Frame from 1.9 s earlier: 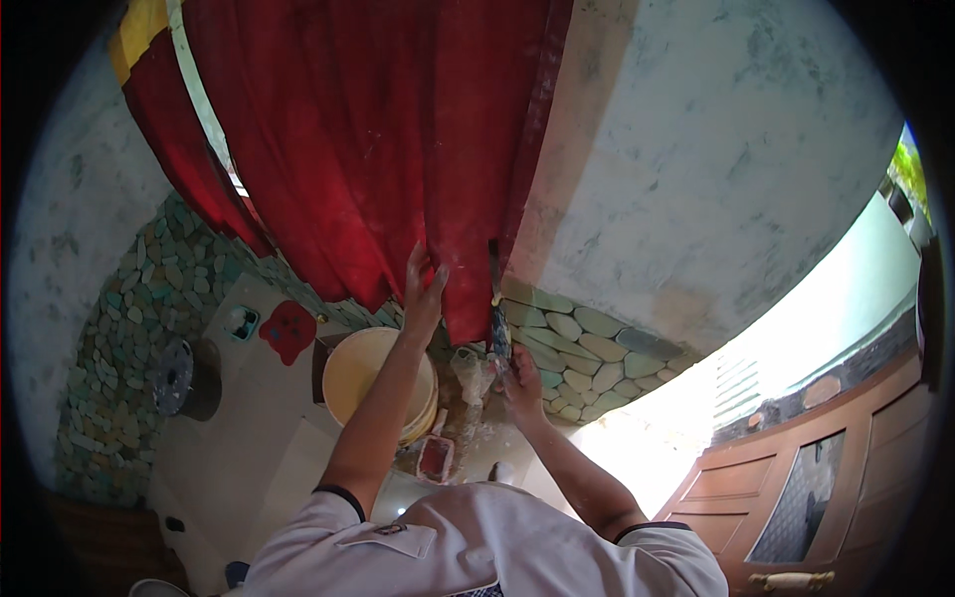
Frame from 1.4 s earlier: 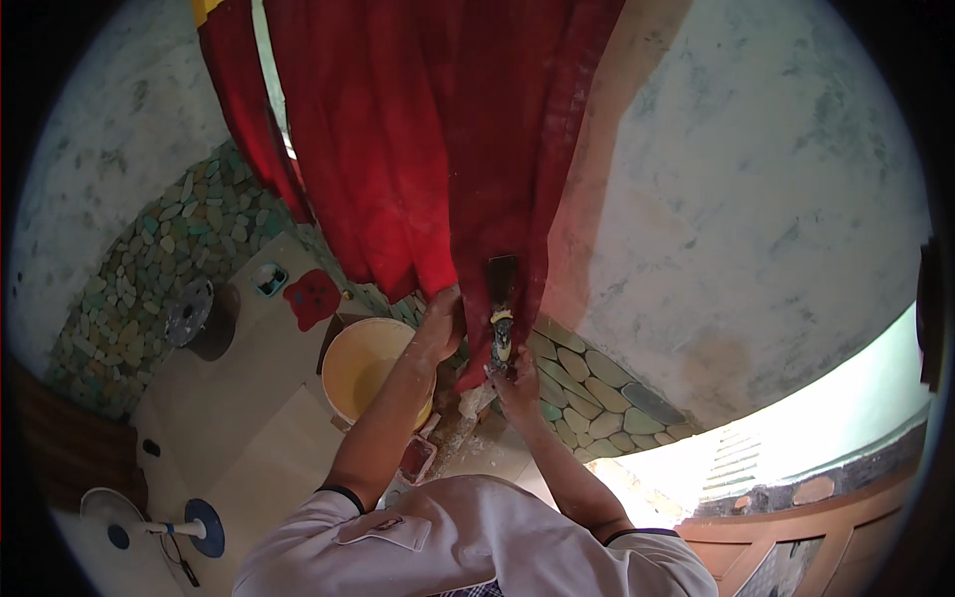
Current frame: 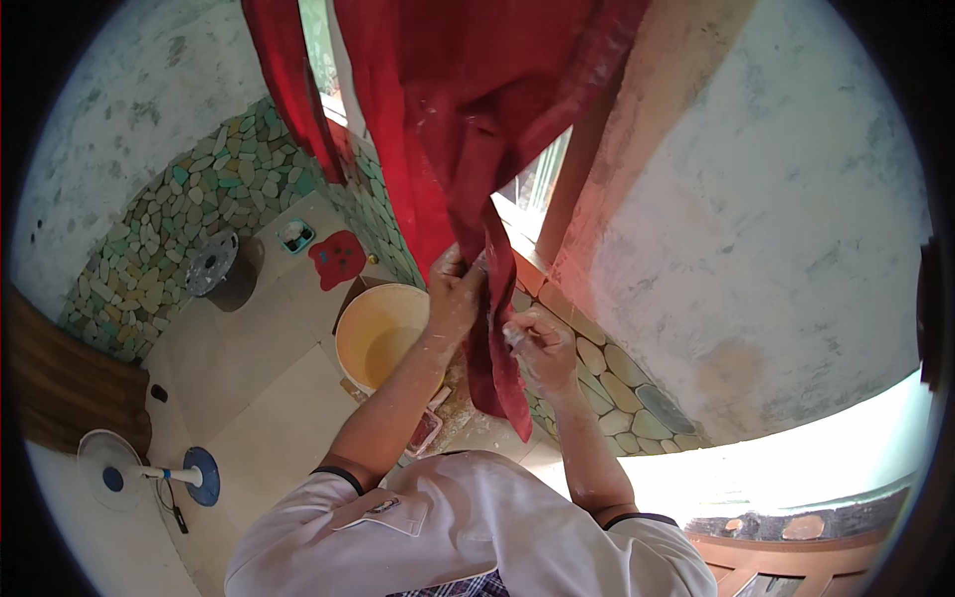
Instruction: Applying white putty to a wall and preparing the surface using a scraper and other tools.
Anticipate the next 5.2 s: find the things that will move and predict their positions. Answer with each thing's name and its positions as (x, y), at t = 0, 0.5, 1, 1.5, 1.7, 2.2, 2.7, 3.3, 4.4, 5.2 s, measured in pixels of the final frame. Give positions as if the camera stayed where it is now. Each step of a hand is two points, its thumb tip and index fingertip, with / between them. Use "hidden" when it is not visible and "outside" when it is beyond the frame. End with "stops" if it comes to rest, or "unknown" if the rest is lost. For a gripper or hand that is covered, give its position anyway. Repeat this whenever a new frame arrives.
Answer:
red curtain: (463, 134) (487, 149) (488, 156) (486, 162) (485, 164) (478, 159) (471, 153) (471, 147) (453, 159) (440, 128)
scraper with black and yellow handle: hidden hidden hidden (537, 309) (533, 321) (531, 333) (525, 329) (517, 324) (504, 328) (518, 373)
left hand: (492, 257)/(494, 243) (517, 272)/(530, 267) (519, 269)/(525, 268) (538, 280)/(550, 276) (535, 282)/(543, 276) (522, 261)/(527, 243) (493, 249)/(499, 233) (501, 254)/(510, 235) (472, 296)/(489, 278) (384, 227)/(430, 203)
right hand: (512, 327)/(509, 320) (513, 324)/(512, 310) (501, 330)/(505, 301) (552, 320)/(533, 319) (547, 324)/(532, 310) (532, 331)/(523, 332) (495, 384)/(505, 357) (523, 360)/(535, 334) (513, 386)/(521, 354) (526, 423)/(526, 395)

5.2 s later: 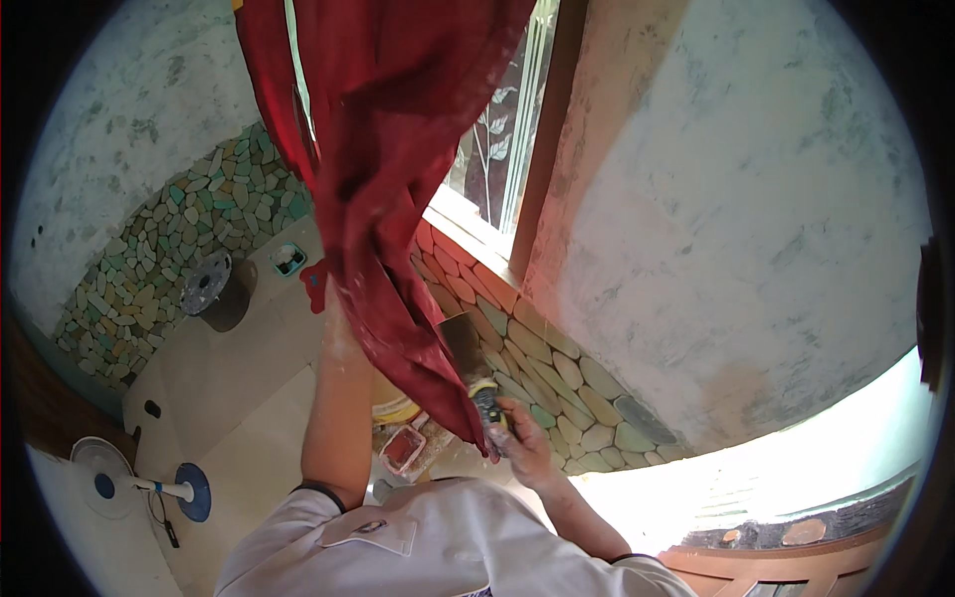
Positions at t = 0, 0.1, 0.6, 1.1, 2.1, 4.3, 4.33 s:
red curtain: (391, 157) (403, 156) (448, 156) (432, 160) (423, 138) hidden hidden
scraper with black and yellow handle: (479, 382) (506, 365) (494, 356) (492, 389) (518, 345) outside outside
left hand: (345, 246)/(385, 224) (375, 270)/(415, 248) (481, 339)/(491, 326) (419, 268)/(436, 257) (452, 302)/(463, 263) outside outside
right hand: (488, 429)/(488, 403) (517, 407)/(493, 395) (516, 383)/(492, 409) (525, 411)/(498, 438) (525, 397)/(538, 367) outside outside

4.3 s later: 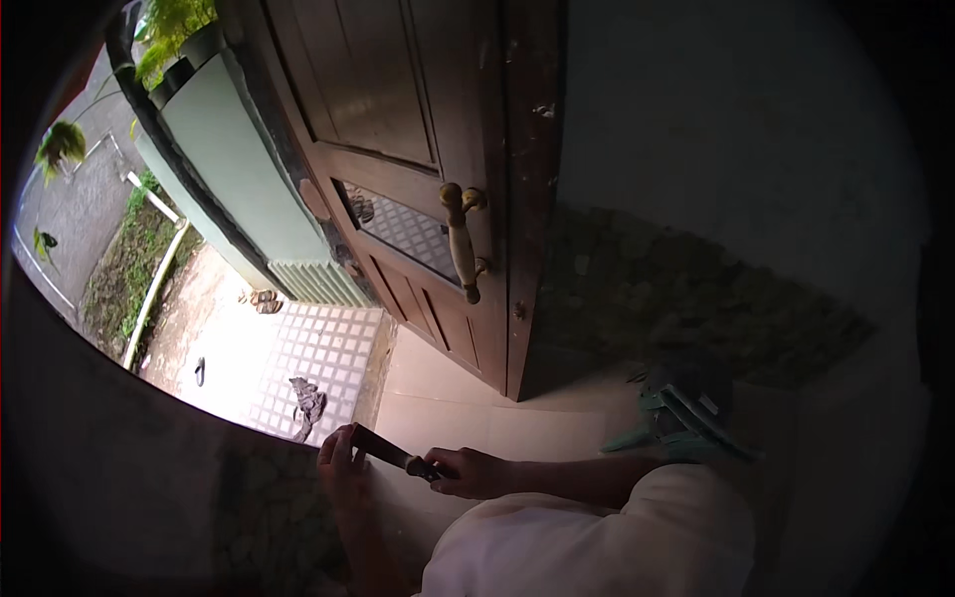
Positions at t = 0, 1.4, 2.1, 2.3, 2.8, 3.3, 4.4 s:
scraper with black and yellow handle: (407, 461) (623, 337) (668, 326) (664, 329) (605, 351) (610, 364) (591, 329)
curled white sandpaper sheet: hidden (706, 405) (706, 405) (706, 405) (694, 413) (677, 389) (615, 353)
left hand: (342, 436)/(342, 433) (538, 350)/(542, 350) (673, 342)/(672, 351) (668, 328)/(670, 338) (609, 350)/(608, 354) (617, 370)/(616, 371) (607, 333)/(603, 328)
right hand: (436, 488)/(427, 471) (620, 357)/(624, 358) (676, 342)/(675, 338) (670, 347)/(666, 343) (697, 424)/(704, 418) (682, 394)/(685, 394) (613, 375)/(614, 339)

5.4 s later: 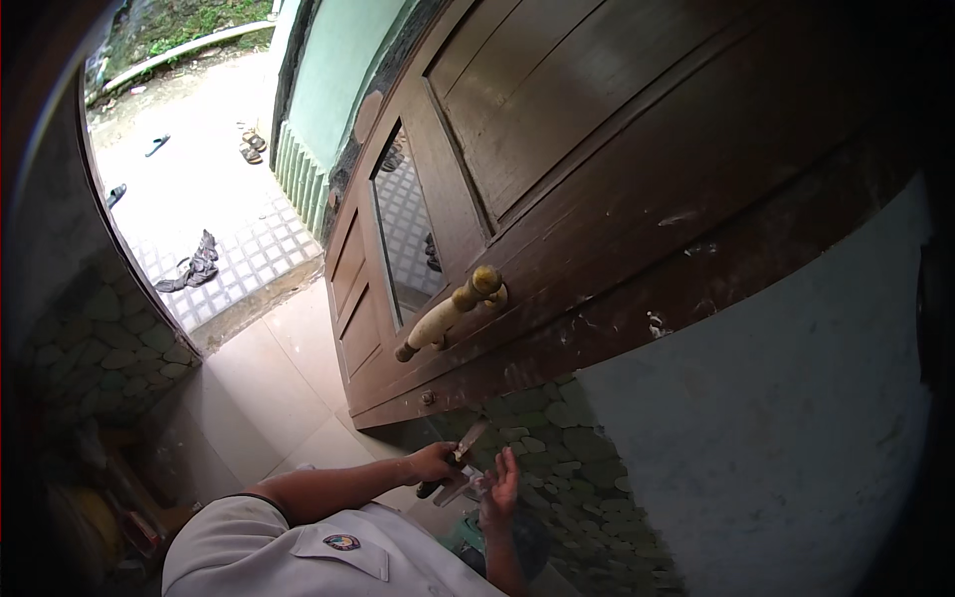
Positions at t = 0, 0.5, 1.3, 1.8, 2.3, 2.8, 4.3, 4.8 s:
scraper with black and yellow handle: (455, 455) (447, 486) (522, 433) (525, 393) (502, 392) (484, 426) (412, 386) (406, 386)
curled white sandpaper sheet: (457, 488) (423, 506) (524, 468) (535, 437) (515, 430) (512, 450) (455, 414) (444, 422)
dark wooden door: (522, 194) (522, 194) (500, 183) (449, 188) (248, 143) stops
left hand: (467, 480)/(469, 462) (440, 506)/(449, 487) (521, 461)/(525, 444) (530, 424)/(532, 405) (507, 422)/(507, 405) (489, 453)/(486, 443) (432, 409)/(430, 392) (421, 411)/(420, 396)
right hand: (477, 480)/(510, 451) (511, 431)/(552, 397) (500, 474)/(541, 469) (527, 451)/(543, 438) (513, 441)/(520, 431) (524, 451)/(530, 440) (470, 449)/(479, 442) (449, 463)/(460, 450)

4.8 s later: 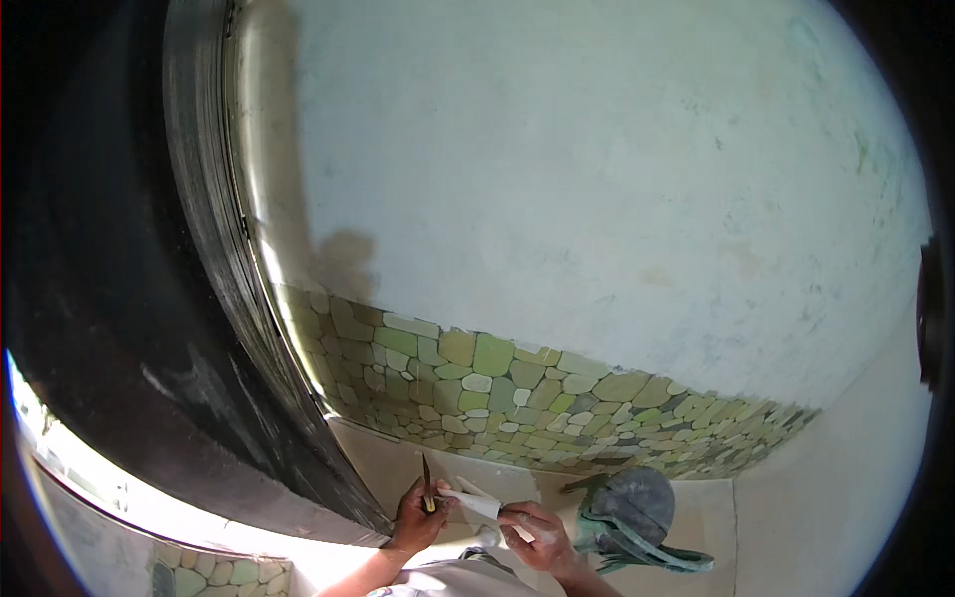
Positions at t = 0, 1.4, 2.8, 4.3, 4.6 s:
scraper with black and yellow handle: (428, 493) (393, 503) hidden hidden hidden
curled white sandpaper sheet: (475, 501) (443, 512) (413, 374) (319, 93) outside
dark wooden door: (164, 313) (164, 313) (82, 262) (143, 144) (143, 144)
left hand: (455, 502)/(445, 491) (425, 515)/(417, 486) (332, 536)/(314, 509) (280, 535)/(280, 530) (264, 501)/(263, 498)
right hand: (504, 528)/(502, 515) (443, 558)/(433, 506) (408, 409)/(408, 384) (331, 118)/(314, 105) outside

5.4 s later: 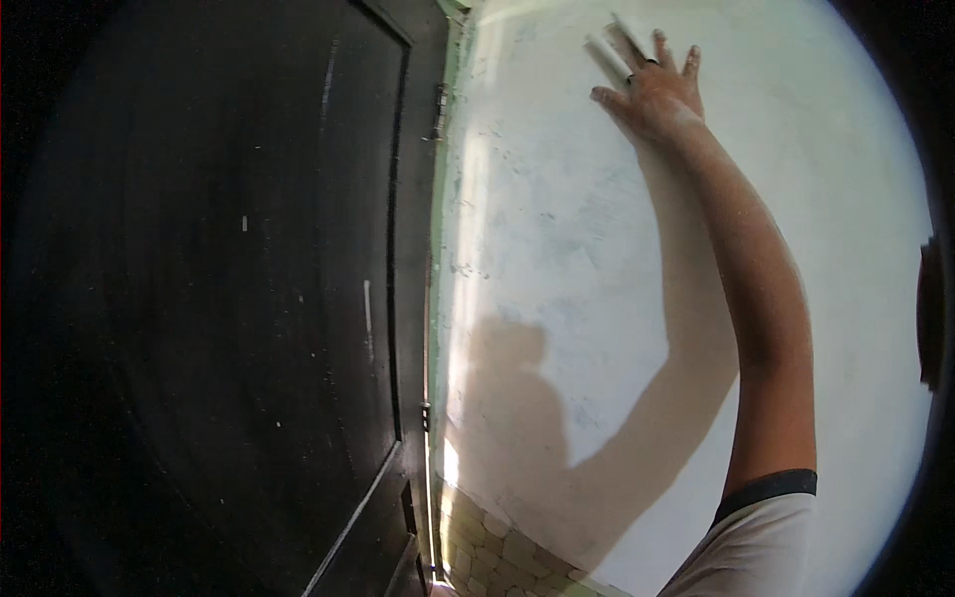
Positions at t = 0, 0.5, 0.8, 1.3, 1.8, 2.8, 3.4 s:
curled white sandpaper sheet: (619, 52) (508, 79) (475, 158) (462, 327) (485, 336) (487, 574) outside
dark wooden door: (239, 298) (239, 298) (239, 298) (239, 298) (239, 298) (212, 411) (252, 444)
right hand: (600, 98)/(619, 43) (499, 121)/(505, 78) (475, 199)/(471, 162) (469, 359)/(456, 331) (503, 370)/(475, 345) (492, 554)/(484, 542) outside

